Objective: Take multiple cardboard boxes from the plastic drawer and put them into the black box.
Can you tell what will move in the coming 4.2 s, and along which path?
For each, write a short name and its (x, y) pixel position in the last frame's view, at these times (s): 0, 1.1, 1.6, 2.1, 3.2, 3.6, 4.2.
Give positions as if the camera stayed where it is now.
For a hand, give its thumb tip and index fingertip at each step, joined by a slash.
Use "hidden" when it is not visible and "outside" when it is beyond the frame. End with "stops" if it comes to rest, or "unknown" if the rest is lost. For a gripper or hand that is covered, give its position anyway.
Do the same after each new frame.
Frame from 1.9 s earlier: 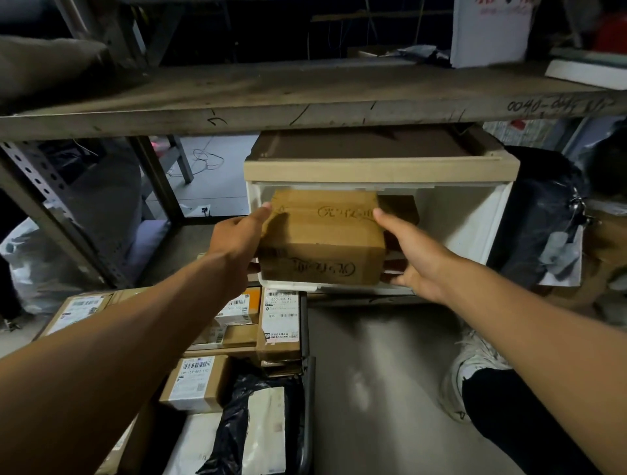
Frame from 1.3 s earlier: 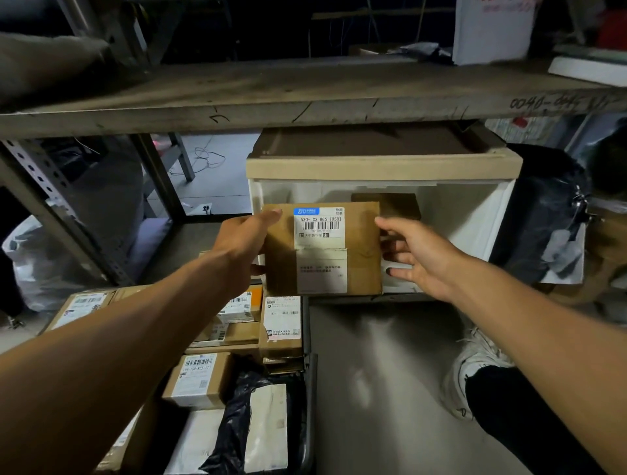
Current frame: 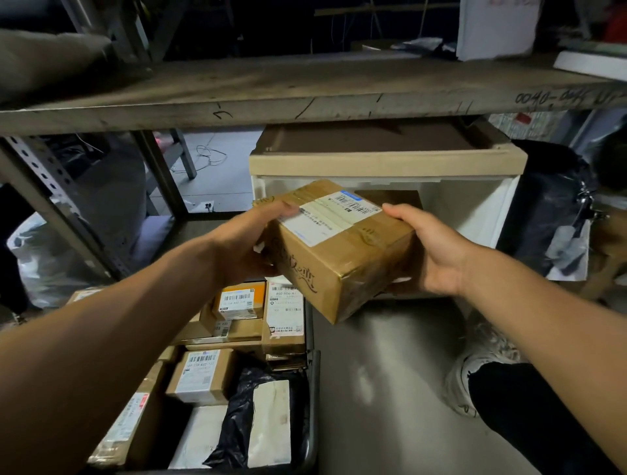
large cardboard box with blue-marked label and printed logo: (335, 247) (349, 250) (348, 247) (339, 250) (351, 249) (344, 252) (295, 288)
left hand: (299, 213)/(298, 226) (309, 225)/(308, 243) (300, 226)/(300, 239) (302, 220)/(303, 232) (303, 222)/(307, 245) (291, 218)/(292, 241) (243, 269)/(246, 275)
right hand: (379, 208)/(363, 225) (388, 212)/(381, 227) (385, 215)/(380, 233) (389, 213)/(378, 234) (398, 217)/(392, 230) (394, 229)/(385, 239) (329, 268)/(325, 277)

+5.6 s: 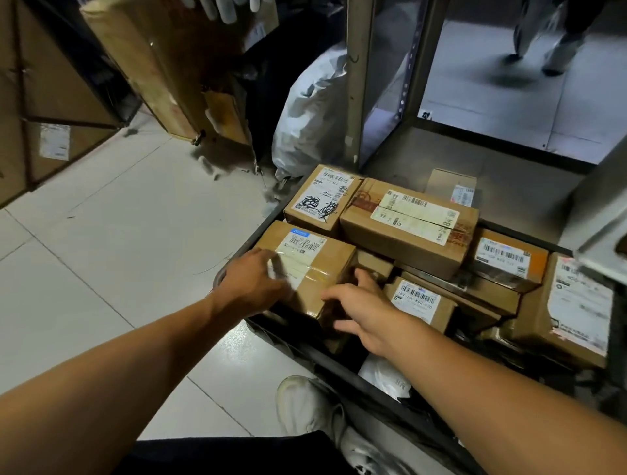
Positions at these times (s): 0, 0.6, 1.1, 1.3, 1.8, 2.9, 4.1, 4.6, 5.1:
large cardboard box with blue-marked label and printed logo: (302, 266) (281, 245) (281, 245) hidden hidden hidden hidden hidden hidden
left hand: (289, 292)/(280, 279) (433, 290)/(430, 225) outside outside outside outside outside outside outside
right hand: (321, 293)/(350, 268) (466, 309)/(483, 255) outside outside outside outside outside outside outside

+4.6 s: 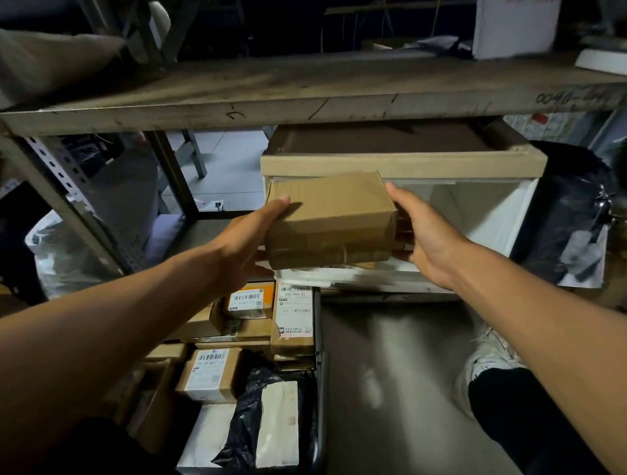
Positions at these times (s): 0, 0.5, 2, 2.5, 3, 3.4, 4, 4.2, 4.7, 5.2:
cardboard box with black handwriting on its label: (330, 219) (332, 211) (343, 232) (333, 228) (335, 225) (333, 229) (333, 253) (329, 263) (299, 265) (298, 278)
left hand: (291, 200)/(294, 221) (286, 196)/(292, 224) (328, 209)/(338, 237) (272, 178)/(302, 219) (270, 190)/(298, 211) (272, 214)/(278, 223) (299, 251)/(291, 276) (296, 257)/(288, 274) (268, 237)/(261, 232) (279, 249)/(283, 259)
right hand: (383, 184)/(367, 202) (382, 180)/(368, 202) (362, 193)/(352, 218) (380, 190)/(374, 206) (385, 203)/(386, 217) (376, 223)/(378, 227) (368, 243)/(366, 244) (362, 246)/(361, 248) (314, 257)/(319, 274) (292, 269)/(287, 282)

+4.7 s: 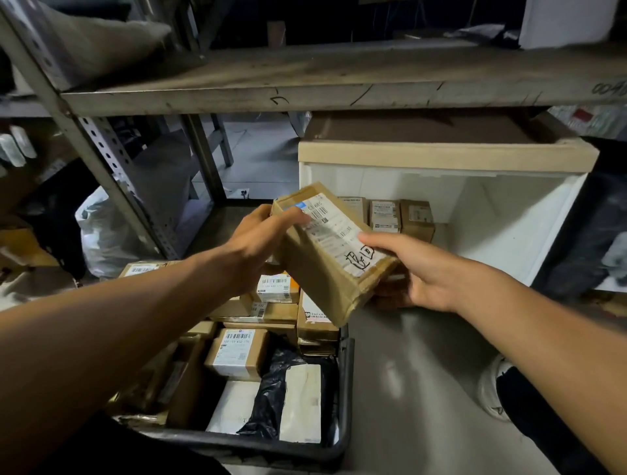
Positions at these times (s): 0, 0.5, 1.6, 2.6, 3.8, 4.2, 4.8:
cardboard box with black handwriting on its label: (331, 251) (329, 264) (214, 354) (222, 390) (215, 403) stops
left hand: (308, 220)/(299, 215) (318, 231)/(319, 242) (200, 334)/(197, 331) (183, 378)/(181, 370) (323, 316)/(323, 276) (392, 258)/(384, 240) (377, 241)/(361, 232)
right hand: (352, 241)/(355, 258) (331, 251)/(322, 265) (196, 350)/(203, 353) (231, 379)/(227, 370) (344, 311)/(350, 277) (410, 256)/(422, 237) (383, 255)/(388, 258)

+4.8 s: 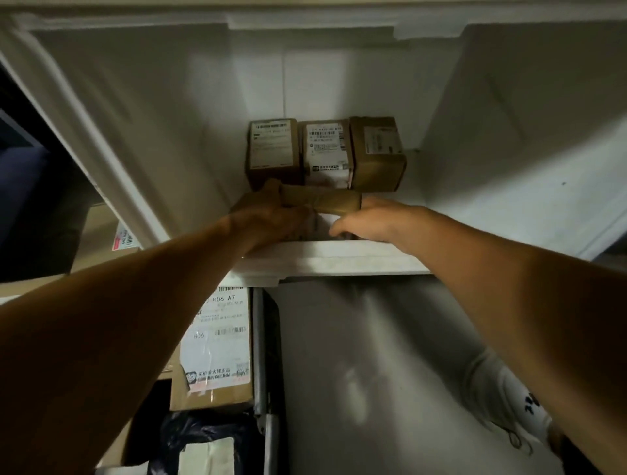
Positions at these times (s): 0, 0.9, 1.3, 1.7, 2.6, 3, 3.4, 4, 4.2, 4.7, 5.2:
small cardboard box with large white label: (319, 208) (312, 202) (283, 197) (262, 163) (278, 163) (277, 160) (285, 173) (235, 188) (212, 211) (89, 340) (47, 448)
left hand: (315, 204)/(289, 187) (188, 236)/(175, 193) (115, 168)/(120, 184) outside/(73, 166) outside/(57, 152) (71, 257)/(97, 183) (127, 236)/(127, 222) (137, 214)/(167, 183) (73, 251)/(114, 170) outside outside
right hand: (327, 229)/(337, 229) (407, 187)/(405, 214) (429, 128)/(397, 187) (398, 232)/(394, 167) (469, 194)/(423, 111) (408, 175)/(410, 171) (438, 102)/(446, 146) (317, 254)/(305, 221) (251, 299)/(250, 264) (57, 386)/(77, 353) outside/(35, 459)

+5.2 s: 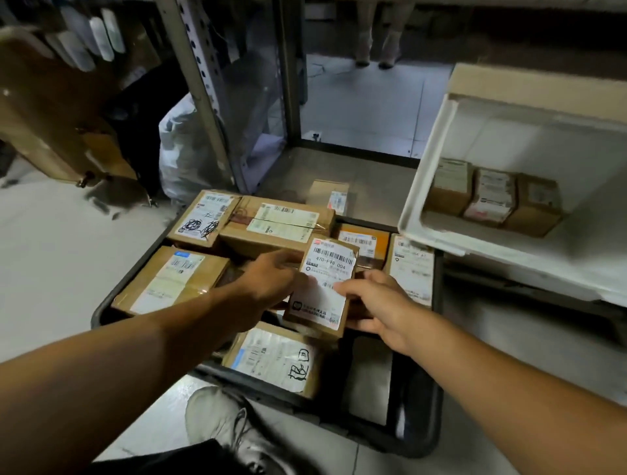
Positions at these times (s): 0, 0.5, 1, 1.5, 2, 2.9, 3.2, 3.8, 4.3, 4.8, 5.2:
small cardboard box with large white label: (322, 286) (296, 296) (299, 285) (301, 291) (302, 288) hidden hidden hidden hidden hidden hidden
small cardboard box with wraparound label: (536, 205) (536, 205) (536, 205) (536, 205) (536, 205) (536, 205) (536, 205) (545, 219) (561, 203) (581, 198) (566, 194)
left hand: (311, 280)/(313, 266) (294, 286)/(284, 271) (274, 280)/(273, 289) (268, 284)/(266, 287) (281, 280)/(274, 265) (525, 255)/(526, 213) (536, 220)/(532, 203) (559, 197)/(553, 201) (598, 205)/(565, 187) (605, 195)/(581, 166) outside/(573, 187)
right hand: (333, 288)/(340, 280) (302, 292)/(307, 277) (321, 291)/(326, 287) (318, 301)/(328, 293) (324, 293)/(339, 282) (546, 260)/(559, 227) (548, 232)/(564, 218) (580, 199)/(567, 208) outside/(603, 203) outside outside

